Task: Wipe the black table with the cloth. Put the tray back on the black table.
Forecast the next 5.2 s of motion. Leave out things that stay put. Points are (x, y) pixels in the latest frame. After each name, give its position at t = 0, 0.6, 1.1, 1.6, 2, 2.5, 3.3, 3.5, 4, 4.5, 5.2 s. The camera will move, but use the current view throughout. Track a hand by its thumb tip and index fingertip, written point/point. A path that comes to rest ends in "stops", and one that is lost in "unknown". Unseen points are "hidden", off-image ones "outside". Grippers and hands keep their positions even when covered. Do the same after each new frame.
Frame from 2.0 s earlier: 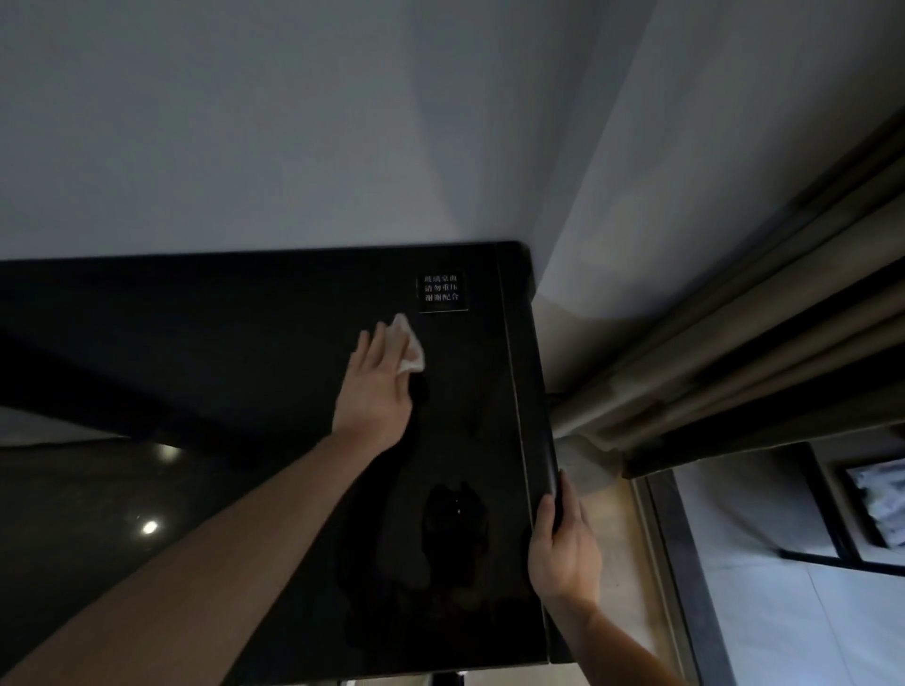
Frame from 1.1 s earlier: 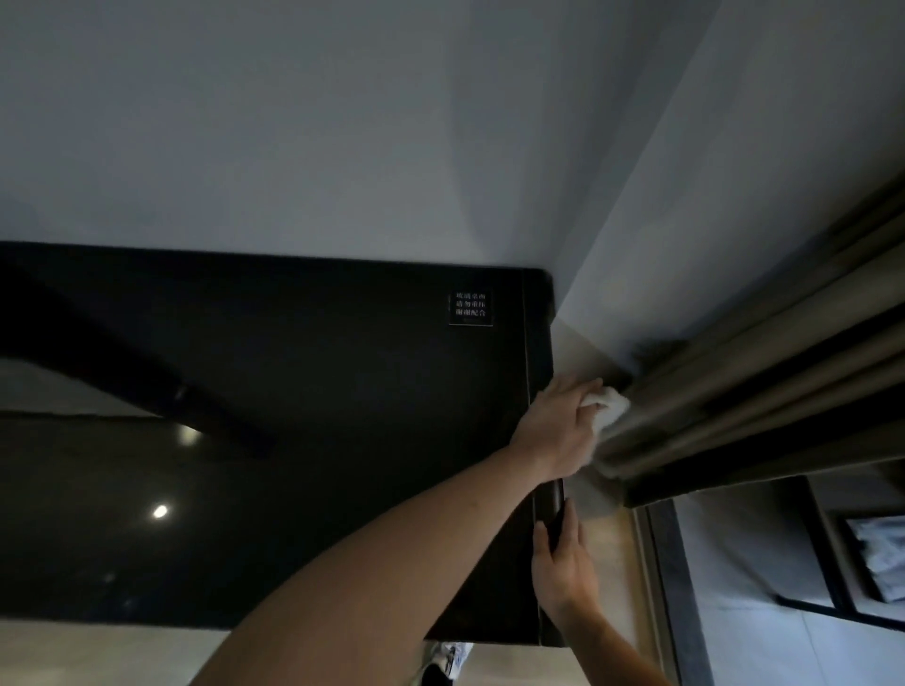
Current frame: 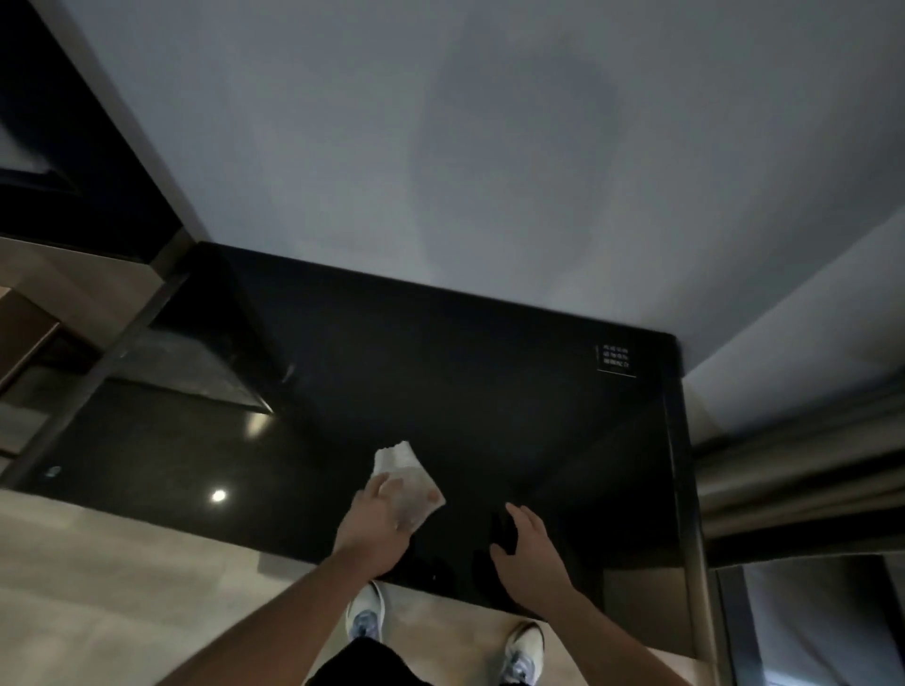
white cloth: (407, 481) (419, 490) (338, 436) (41, 465) outside outside outside outside (44, 237) (52, 234) (54, 225)
left hand: (408, 520)/(399, 478) (410, 465)/(411, 468) (324, 419)/(319, 432) outside outside outside outside outside outside/(8, 226) outside/(19, 223) outside
right hand: (493, 542)/(508, 502) (479, 515)/(497, 480) (360, 437)/(355, 428) (45, 436)/(57, 414) outside outside outside outside (48, 228)/(74, 234) (41, 243)/(66, 241) outside

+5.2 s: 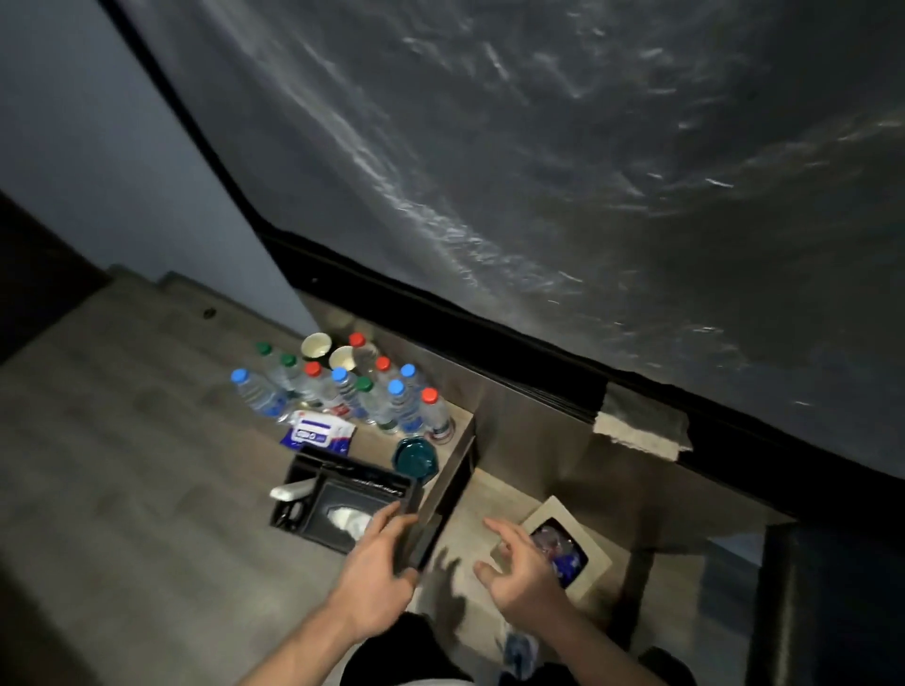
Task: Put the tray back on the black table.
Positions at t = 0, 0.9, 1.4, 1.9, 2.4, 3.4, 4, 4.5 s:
black organizer tray with tissue box: (344, 506) (349, 509) (359, 513) (334, 534) (334, 626) outside outside outside
left hand: (409, 579)/(418, 522) (256, 502)/(264, 480) (274, 504)/(289, 493) (237, 526)/(252, 522) (197, 609)/(210, 613) outside outside outside
right hand: (476, 565)/(482, 526) (369, 530)/(407, 518) (385, 535)/(394, 523) (364, 573)/(364, 550) outside outside outside outside

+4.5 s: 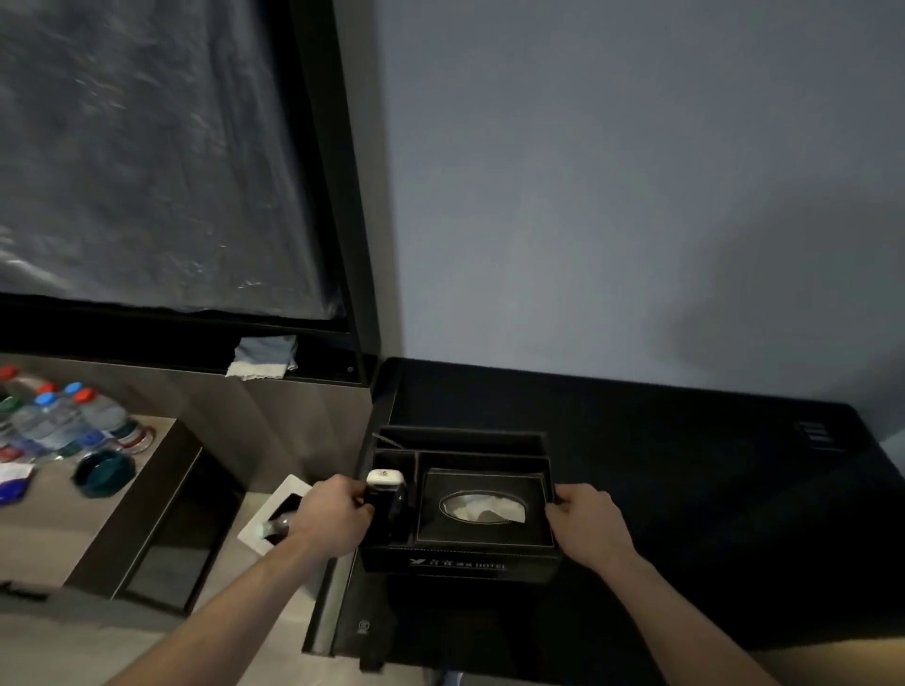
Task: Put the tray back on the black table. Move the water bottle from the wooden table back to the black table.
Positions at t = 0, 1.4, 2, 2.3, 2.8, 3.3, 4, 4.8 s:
black organizer tray with tissue box: (460, 502) (479, 377) stops
left hand: (366, 509)/(367, 517) (412, 392)/(417, 366) (322, 581)/(323, 522) outside/(142, 646) outside outside outside outside
right hand: (547, 506)/(535, 509) (527, 394)/(532, 362) (449, 501)/(433, 448) (307, 610)/(293, 540) outside outside outside outside

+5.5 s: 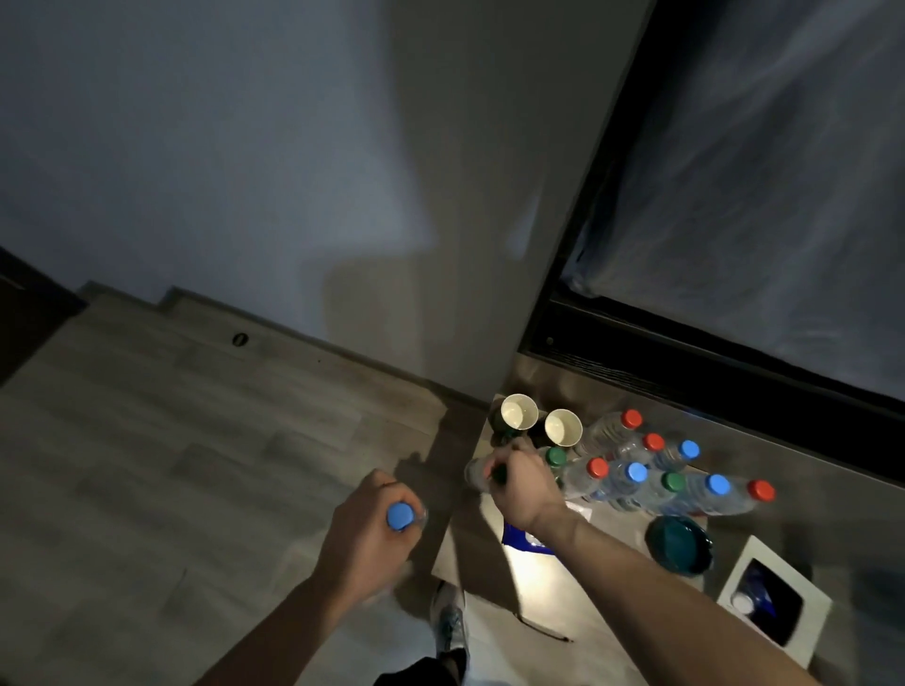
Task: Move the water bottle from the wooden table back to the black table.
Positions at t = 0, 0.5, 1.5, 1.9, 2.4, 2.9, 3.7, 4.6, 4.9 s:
blue-capped water bottle: (404, 516) (498, 603) outside outside outside outside outside outside outside
green-capped water bottle: (486, 472) (600, 613) outside outside outside outside outside outside outside
left hand: (415, 536)/(417, 523) (527, 669)/(548, 662) outside outside outside outside outside outside outside
right hand: (499, 487)/(484, 480) (659, 670)/(652, 643) unknown

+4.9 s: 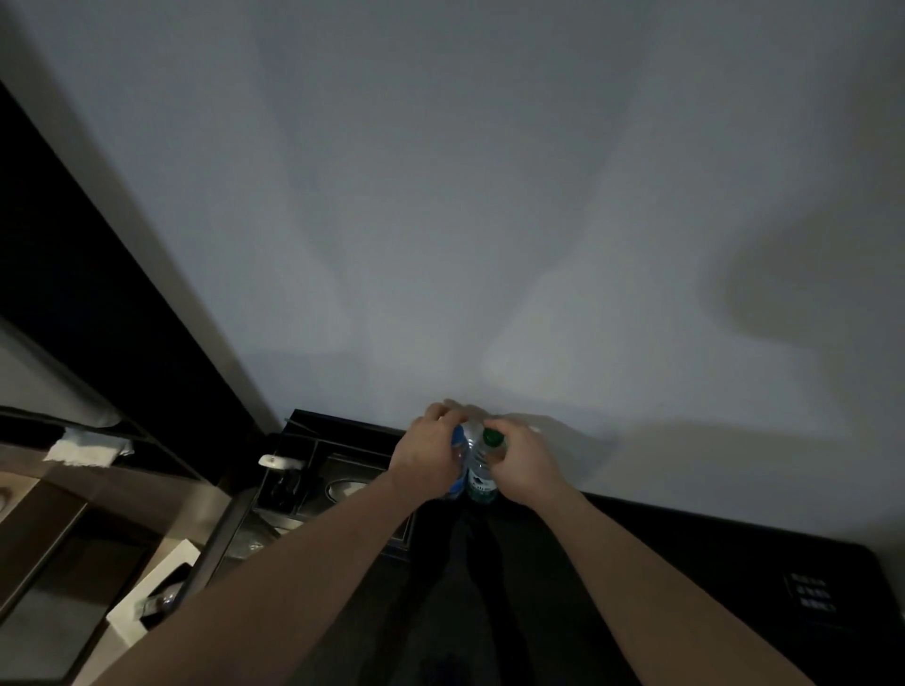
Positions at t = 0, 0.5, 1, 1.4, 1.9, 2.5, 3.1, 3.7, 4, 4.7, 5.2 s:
left hand: (455, 453)/(462, 419) (315, 633)/(322, 552) outside outside outside outside outside outside outside outside outside
right hand: (490, 457)/(486, 423) (443, 602)/(435, 541) outside outside outside outside outside outside outside outside outside

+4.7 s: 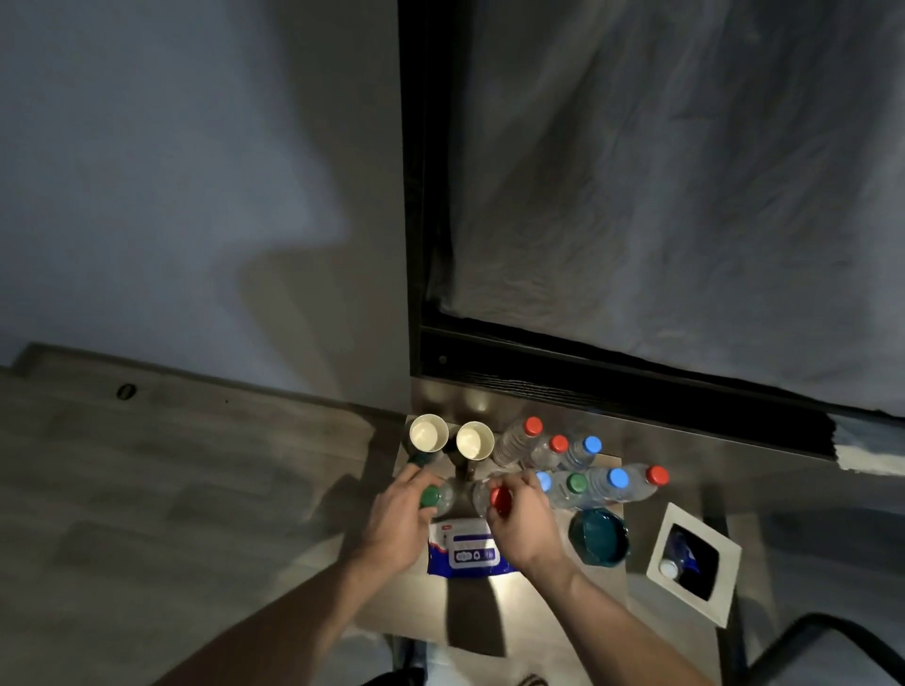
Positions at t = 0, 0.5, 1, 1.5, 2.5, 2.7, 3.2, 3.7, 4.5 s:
green-capped water bottle: (440, 498) (439, 574) outside outside outside outside outside outside outside
red-capped water bottle: (491, 498) (543, 601) outside outside outside outside outside outside outside
left hand: (434, 509)/(446, 482) (462, 646)/(485, 622) outside outside outside outside outside outside outside
right hand: (493, 505)/(489, 490) (591, 665)/(605, 645) outside outside outside outside outside outside outside

